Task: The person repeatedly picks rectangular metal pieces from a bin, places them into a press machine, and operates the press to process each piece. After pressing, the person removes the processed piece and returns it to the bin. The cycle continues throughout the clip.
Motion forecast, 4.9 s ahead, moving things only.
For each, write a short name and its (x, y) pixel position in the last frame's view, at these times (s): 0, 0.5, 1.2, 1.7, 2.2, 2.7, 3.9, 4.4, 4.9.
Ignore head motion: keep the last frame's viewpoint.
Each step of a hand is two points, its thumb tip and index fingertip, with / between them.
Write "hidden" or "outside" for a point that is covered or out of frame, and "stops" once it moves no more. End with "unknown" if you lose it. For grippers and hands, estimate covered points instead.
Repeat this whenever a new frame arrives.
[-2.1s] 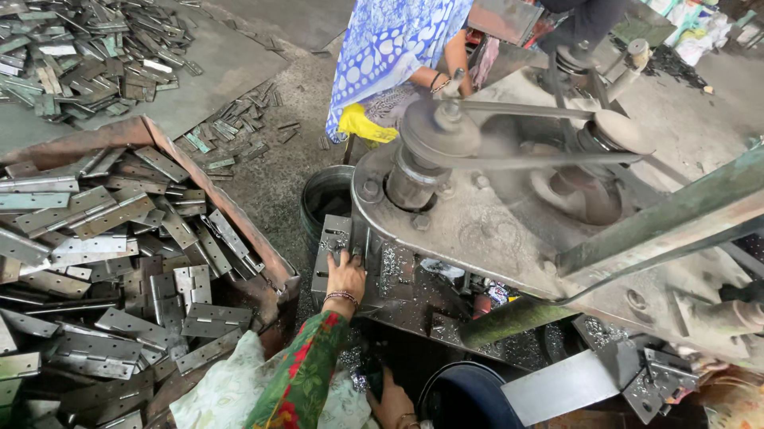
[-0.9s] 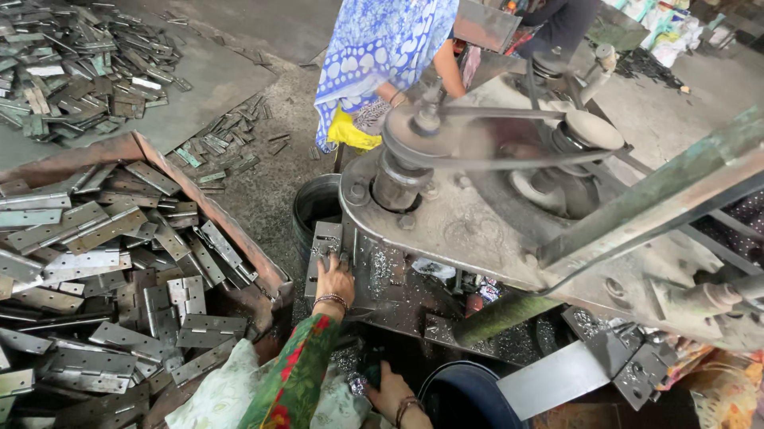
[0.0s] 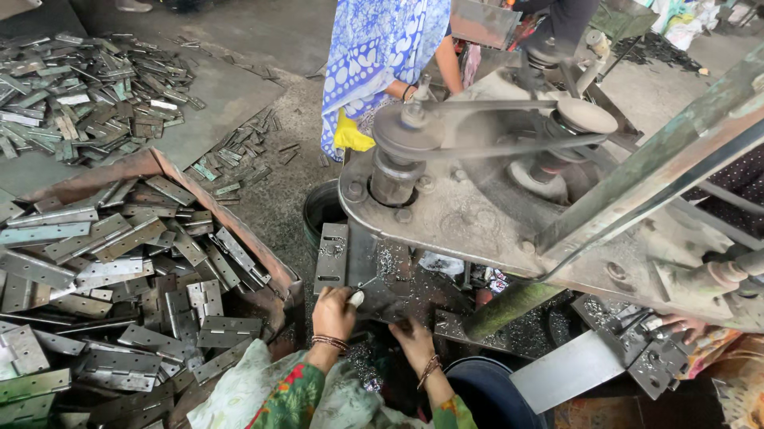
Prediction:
steel hinge: (375, 290) (366, 286) (360, 273) (360, 261) (358, 260) (360, 254) (358, 237) stops
press lever with dark green grip: (384, 361) (382, 366) (378, 371) (384, 370) (383, 366) (378, 375) (382, 374) (391, 356) (395, 370)
left hand: (351, 303)/(351, 293) (352, 296)/(344, 276) (363, 305)/(354, 288) (362, 285)/(353, 278) (362, 292)/(353, 281) (361, 289)/(357, 269) (347, 277)/(342, 263) (219, 342)/(206, 333) (231, 326)/(225, 311)
right hand: (393, 326)/(400, 319) (378, 318)/(380, 293) (376, 393)/(395, 362) (378, 386)/(399, 360) (376, 384)/(395, 360) (373, 386)/(393, 364) (373, 385)/(393, 355) (386, 372)/(401, 349) (390, 383)/(408, 356)

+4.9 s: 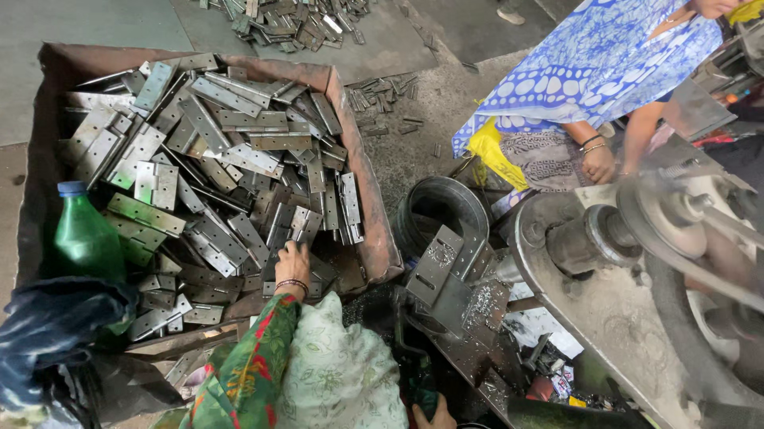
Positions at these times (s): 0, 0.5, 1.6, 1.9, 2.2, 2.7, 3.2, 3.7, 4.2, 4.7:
dark steel hinge: (318, 273) (344, 264) (471, 301) (479, 294) (479, 295) (483, 283) (481, 283) (483, 280) stops
press lever with dark green grip: (421, 391) (422, 392) (427, 368) (430, 367) (422, 380) (427, 376) (431, 375) (420, 379) (424, 388) (429, 381)
left hand: (301, 262)/(302, 245) (321, 254)/(330, 235) (424, 315)/(432, 291) (429, 309)/(435, 292) (435, 309)/(439, 290) (448, 291)/(442, 282) (447, 303)/(440, 293) (448, 307)/(440, 296) (452, 299)/(449, 284) (451, 300)/(447, 282)

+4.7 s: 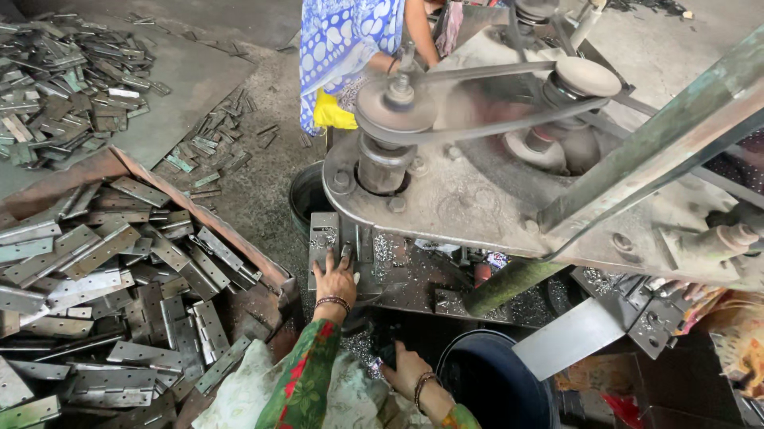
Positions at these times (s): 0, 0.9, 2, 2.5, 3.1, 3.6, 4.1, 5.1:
dark steel hinge: (357, 244) (356, 238) (360, 246) (368, 265) (363, 277) (357, 283) (392, 290) (359, 268)
left hand: (358, 277)/(349, 264) (355, 259)/(350, 254) (358, 275)/(353, 272) (370, 311)/(357, 290) (358, 302)/(358, 292) (358, 316)/(357, 305) (366, 289)/(370, 277) (361, 297)/(351, 278)
right hand: (383, 373)/(400, 351) (387, 377)/(405, 349) (386, 369)/(401, 349) (381, 368)/(398, 339) (382, 360)/(397, 336) (384, 365)/(399, 345) (410, 307)/(417, 300) (383, 384)/(400, 344)

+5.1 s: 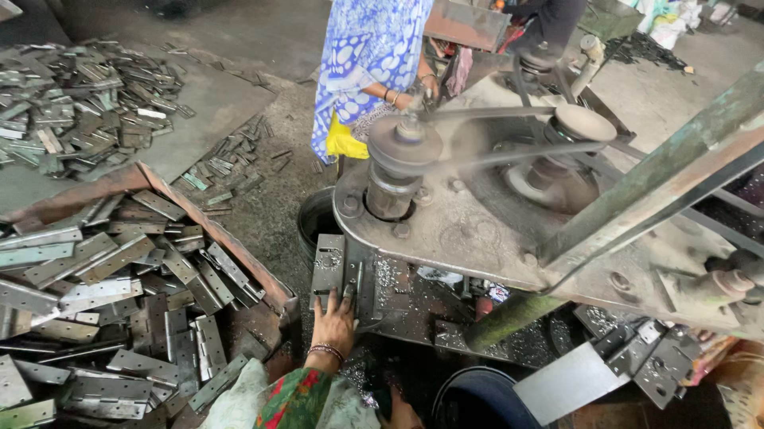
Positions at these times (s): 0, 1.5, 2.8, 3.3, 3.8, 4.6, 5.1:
dark steel hinge: (358, 288) (353, 269) (360, 253) (360, 253) (360, 253) hidden hidden
folded steel hinge: (218, 384) (218, 384) (189, 408) (202, 401) (250, 322) (363, 266) (364, 267)
press lever with dark green grip: (382, 393) (380, 388) (401, 368) (414, 365) (404, 366) (388, 369) (388, 392)
left hand: (358, 318)/(350, 299) (359, 297)/(350, 281) (236, 370)/(239, 354) (246, 363)/(248, 346) (259, 320)/(245, 306) (364, 325)/(378, 304) (362, 329)/(375, 299)
right hand: (374, 411)/(394, 370) (375, 398)/(392, 370) (396, 384)/(412, 361) (398, 379)/(415, 356) (379, 375)/(397, 352) (384, 388)/(401, 368) (380, 407)/(401, 373)

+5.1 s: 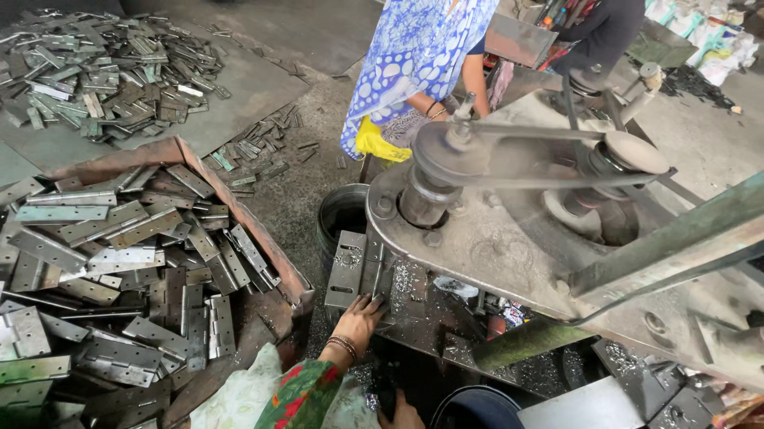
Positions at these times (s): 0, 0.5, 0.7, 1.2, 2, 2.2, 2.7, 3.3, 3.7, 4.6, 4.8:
folded steel hinge: (377, 272) (374, 275) (378, 277) (370, 273) (378, 270) (375, 269) (376, 263) (372, 292) (373, 299) (373, 292) (374, 290)
press lever with dark green grip: (387, 398) (385, 392) (385, 398) (383, 389) (386, 401) (385, 396) (383, 399) (389, 376) stops
left hand: (368, 333)/(384, 304) (369, 337)/(380, 310) (367, 336)/(381, 314) (362, 303)/(359, 294) (374, 298)/(370, 282) (373, 300)/(367, 283) (368, 285)/(365, 271) (365, 329)/(361, 319) (366, 326)/(369, 306) (369, 332)/(364, 304) (369, 320)/(364, 300)
right hand: (378, 412)/(402, 380) (379, 407)/(399, 377) (375, 409)/(399, 376) (376, 405)/(399, 376) (375, 410)/(399, 378) (379, 406)/(402, 376) (370, 413)/(394, 376) (384, 394)/(401, 375) (383, 394)/(399, 379) (376, 342)/(380, 315) (385, 397)/(402, 365)

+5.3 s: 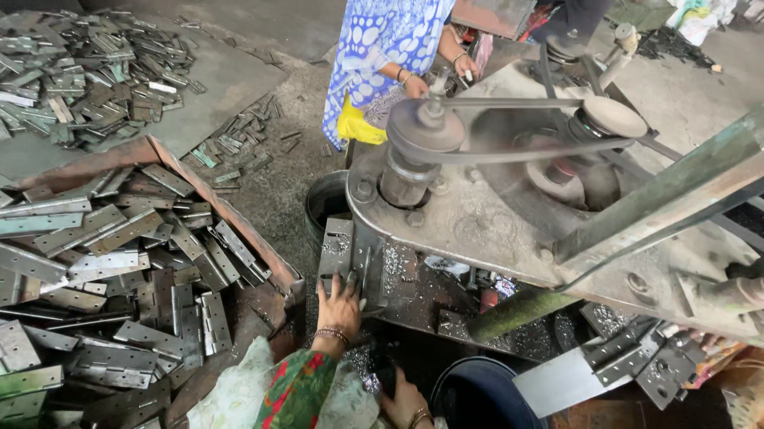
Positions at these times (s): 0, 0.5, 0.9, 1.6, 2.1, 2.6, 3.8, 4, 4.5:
folded steel hinge: (366, 273) (364, 264) (364, 262) (364, 248) (371, 239) stops
long gray steel hinge: (186, 321) (186, 321) (186, 321) (186, 321) (186, 321) (186, 321) (191, 302) (282, 272) (367, 275)
left hand: (364, 300)/(356, 282) (360, 295)/(354, 279) (365, 302)/(354, 284) (363, 280)/(358, 259) (370, 277)/(361, 260) (242, 312)/(229, 296) (222, 309)/(189, 293) (292, 284)/(267, 256) (360, 314)/(374, 289)

